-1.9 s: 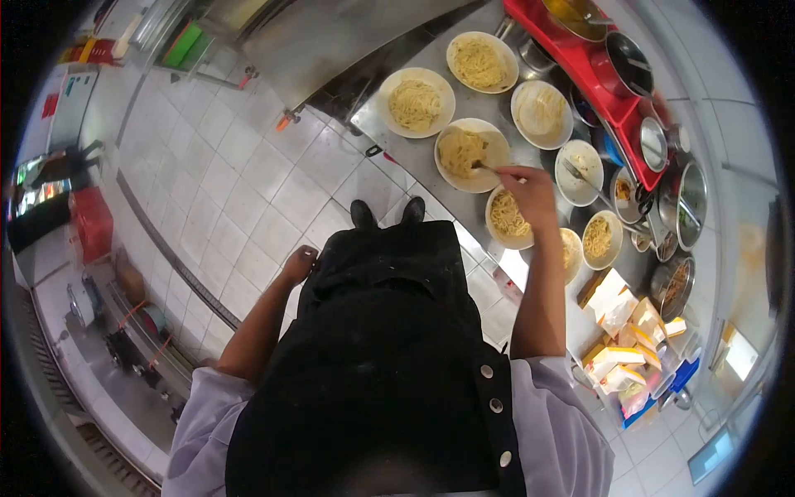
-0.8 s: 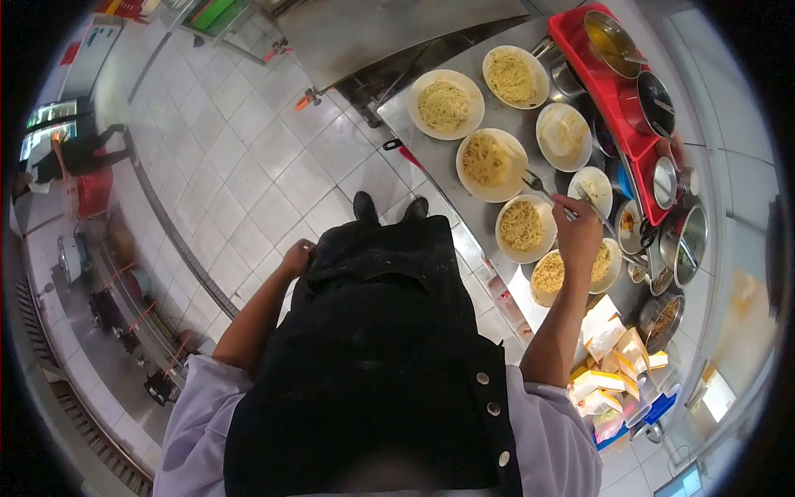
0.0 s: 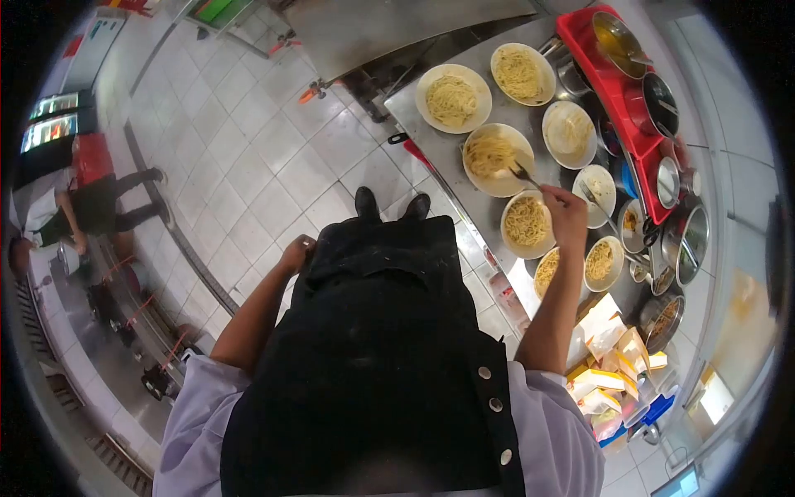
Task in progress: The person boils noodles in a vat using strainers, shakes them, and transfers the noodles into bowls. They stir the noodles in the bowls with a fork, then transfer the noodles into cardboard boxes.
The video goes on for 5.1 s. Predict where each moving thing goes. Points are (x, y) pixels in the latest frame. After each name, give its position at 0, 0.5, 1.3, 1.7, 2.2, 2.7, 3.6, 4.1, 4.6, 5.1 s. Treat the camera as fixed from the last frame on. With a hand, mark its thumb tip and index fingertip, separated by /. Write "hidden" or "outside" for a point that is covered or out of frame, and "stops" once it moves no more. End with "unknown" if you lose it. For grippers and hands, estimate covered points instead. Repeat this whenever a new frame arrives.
metal fork: (529, 179) (535, 185) (516, 166) (531, 173) (540, 182) (542, 186) (545, 193) (540, 176) (527, 184) (531, 180)
left hand: (311, 245)/(313, 247) (314, 246)/(313, 248) (316, 241)/(313, 241) (312, 243)/(311, 244) (314, 243)/(313, 241) (319, 238)/(316, 236) (319, 240)/(315, 238) (321, 237)/(317, 234) stops
right hand: (546, 196)/(543, 188) (547, 201)/(547, 191) (525, 174)/(527, 167) (539, 185)/(541, 175) (550, 194)/(552, 186) (555, 200)/(557, 195) (555, 204)/(556, 197) (549, 192)/(547, 181) stops

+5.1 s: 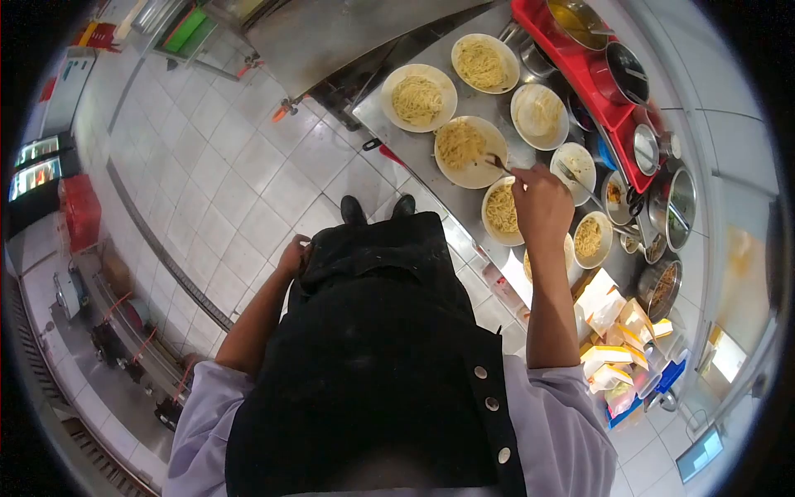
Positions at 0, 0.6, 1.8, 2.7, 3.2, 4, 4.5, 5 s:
metal fork: (503, 168) (511, 161) (441, 118) (429, 98) (425, 99) (437, 103) (449, 103) (424, 94)
left hand: (311, 246)/(307, 243) (308, 248)/(303, 245) (258, 183)/(263, 179) (259, 174)/(260, 171) (259, 170)/(261, 166) (259, 180)/(260, 173) stops
right hand: (522, 179)/(520, 172) (527, 177)/(523, 166) (451, 139)/(453, 134) (438, 113)/(440, 109) (436, 112)/(435, 108) (442, 116)/(447, 113) (460, 116)/(463, 113) (443, 107)/(442, 102)

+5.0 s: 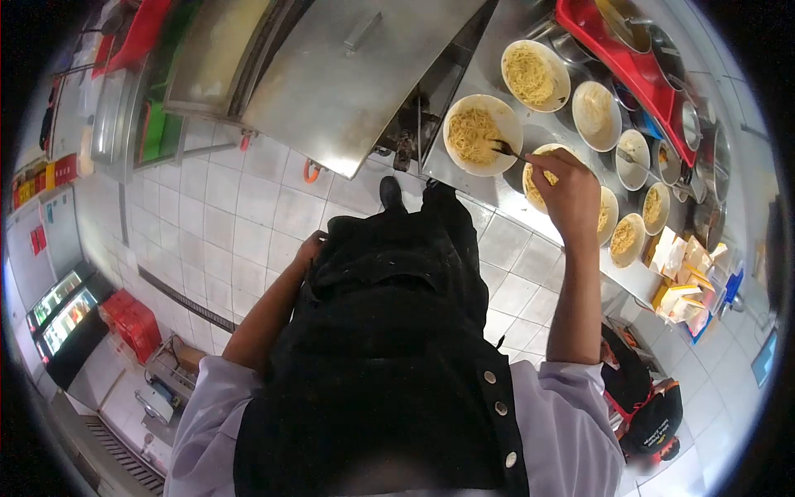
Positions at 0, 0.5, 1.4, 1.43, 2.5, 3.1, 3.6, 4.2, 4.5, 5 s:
metal fork: (513, 154) (519, 157) (501, 145) (505, 145) (498, 148) (495, 145) (504, 150) (529, 144) (507, 147) (502, 151)
right hand: (539, 167)/(534, 160) (542, 174)/(538, 161) (519, 158)/(513, 150) (525, 160)/(519, 152) (509, 160)/(505, 153) (512, 157)/(509, 150) (522, 167)/(518, 160) (546, 161)/(547, 153) (527, 159)/(520, 153) (521, 168)/(518, 162)

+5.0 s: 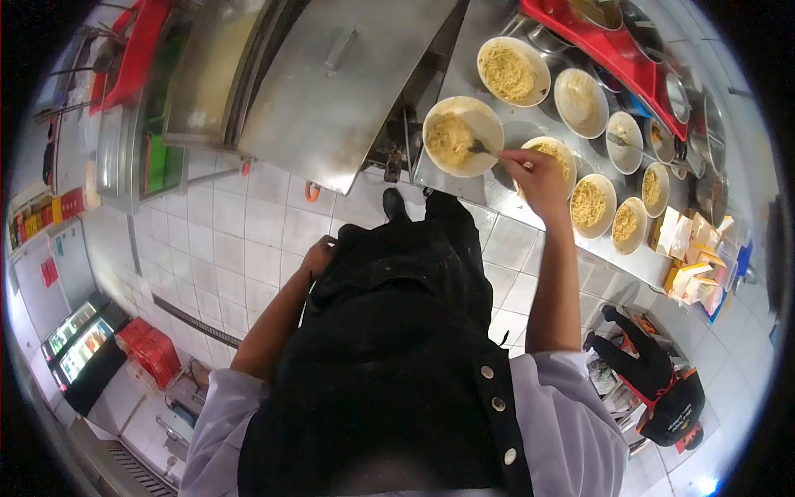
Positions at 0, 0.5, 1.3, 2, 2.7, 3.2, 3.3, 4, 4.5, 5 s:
metal fork: (487, 152) (524, 76) (566, 82) (524, 75) (545, 76) (545, 73) (528, 76) (576, 77) (668, 242) (682, 246)
left hand: (339, 247)/(334, 244) (357, 268)/(352, 267) (382, 276)/(379, 278) (383, 281)/(380, 280) (374, 279)/(373, 279) (387, 277)/(383, 277) (388, 278)/(385, 279) (465, 257)/(453, 263) (643, 229)/(643, 228) (653, 181)/(641, 170)
right hand: (507, 166)/(505, 160) (544, 87)/(537, 81) (580, 87)/(575, 80) (537, 87)/(535, 83) (557, 87)/(556, 89) (562, 84)/(557, 78) (546, 88)/(543, 84) (590, 99)/(586, 93) (660, 252)/(656, 257) (665, 204)/(660, 196)

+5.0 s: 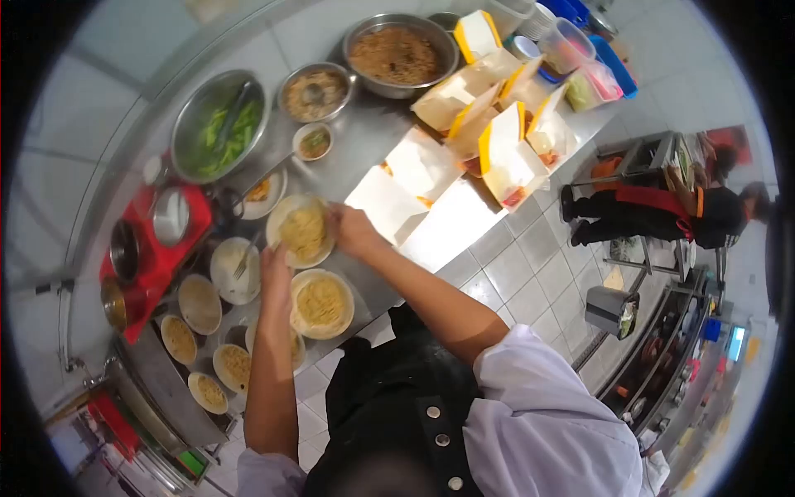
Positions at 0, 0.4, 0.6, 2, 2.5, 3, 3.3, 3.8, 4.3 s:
metal fork: (364, 238) (387, 206) (450, 181) (551, 170) (557, 166) (553, 175) (551, 150) (544, 153) (530, 162)
white noodle bowl: (302, 231) (339, 234) (405, 227) (541, 148) (542, 145) (544, 142) (542, 139) (458, 180) (307, 222)
left hand: (282, 242)/(282, 238) (283, 241)/(307, 228) (340, 227)/(356, 220) (540, 148)/(519, 136) (541, 148)/(520, 134) (539, 144)/(519, 127) (532, 143)/(511, 129) (429, 210)/(425, 199) (277, 242)/(283, 240)
right hand: (331, 214)/(329, 207) (385, 211)/(377, 200) (464, 211)/(469, 192) (570, 183)/(557, 175) (572, 177)/(564, 171) (569, 181)/(562, 178) (565, 166)/(558, 165) (562, 165)/(554, 162) (551, 173)/(541, 169)

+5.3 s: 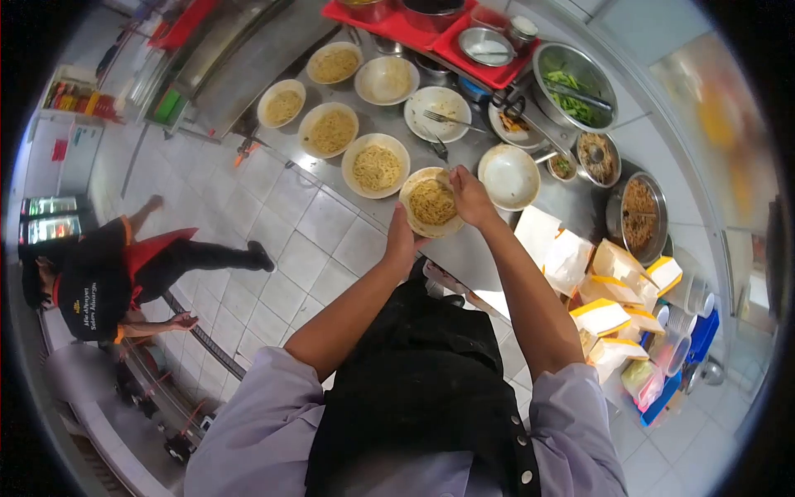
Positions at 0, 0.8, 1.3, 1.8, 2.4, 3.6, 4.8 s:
metal fork: (443, 159) (636, 385) (657, 398) (626, 403) (622, 380) (609, 386) (615, 385)
white noodle bowl: (432, 201) (588, 395) (605, 403) (619, 366) (617, 362) (634, 370) (483, 298)
left hand: (400, 204)/(419, 201) (597, 372)/(591, 374) (618, 369)/(605, 377) (634, 359)/(616, 353) (633, 352)/(618, 344) (645, 369)/(646, 357) (476, 315)/(478, 293)
right hand: (453, 172)/(453, 178) (626, 401)/(617, 398) (649, 409)/(642, 407) (621, 420)/(628, 410) (619, 397)/(621, 385) (608, 399)/(606, 392) (617, 395)/(614, 389)

